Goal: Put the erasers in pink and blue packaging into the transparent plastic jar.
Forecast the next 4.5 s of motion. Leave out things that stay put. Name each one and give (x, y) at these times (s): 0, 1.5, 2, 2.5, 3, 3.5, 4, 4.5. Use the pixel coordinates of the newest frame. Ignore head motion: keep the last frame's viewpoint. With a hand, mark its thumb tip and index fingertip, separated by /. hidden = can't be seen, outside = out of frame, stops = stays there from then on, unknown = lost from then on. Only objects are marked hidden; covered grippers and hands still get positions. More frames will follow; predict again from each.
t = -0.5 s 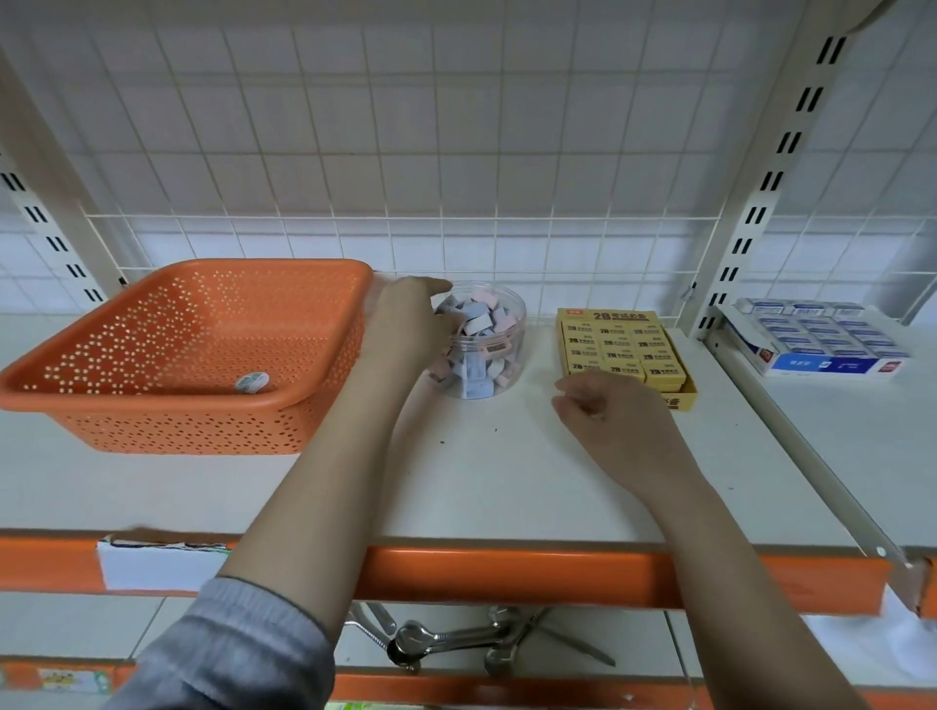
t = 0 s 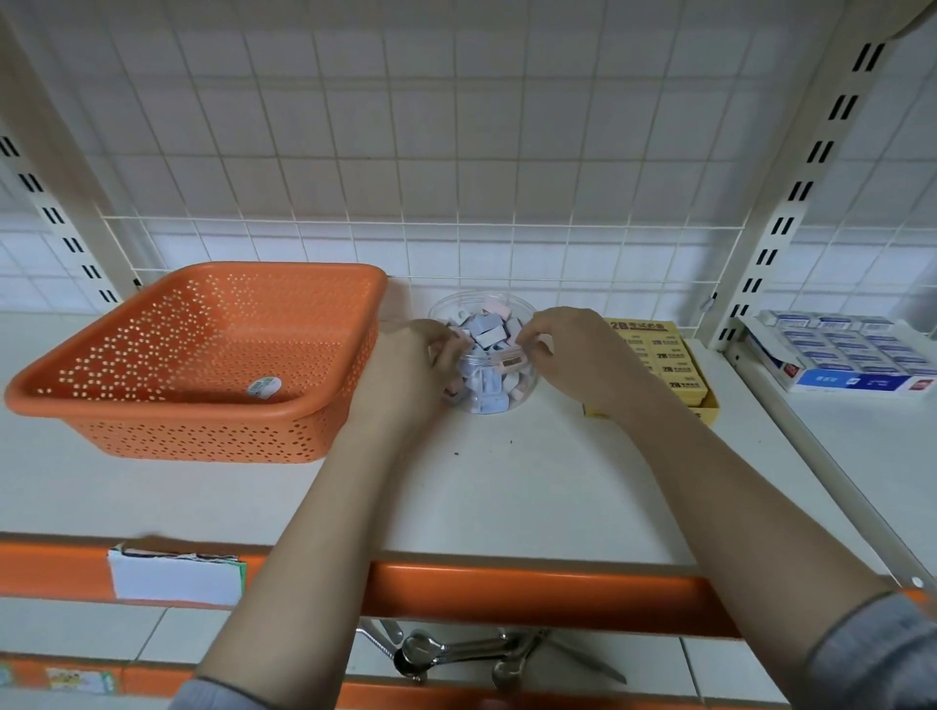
transparent plastic jar of erasers: (486, 351) (496, 342) (502, 332) (497, 331) (496, 331) (504, 338) stops
left hand: (461, 337)/(457, 349) (486, 366)/(432, 327) (537, 349)/(439, 300) (545, 358)/(447, 336) (536, 381)/(456, 354) (621, 405)/(597, 396) (616, 410)/(613, 409) (590, 413)/(576, 396)
right hand: (538, 339)/(516, 340) (600, 369)/(605, 333) (631, 417)/(609, 359) (667, 416)/(666, 371) (745, 402)/(748, 358) (836, 388)/(823, 374) (820, 392)/(819, 356) (782, 402)/(801, 345)

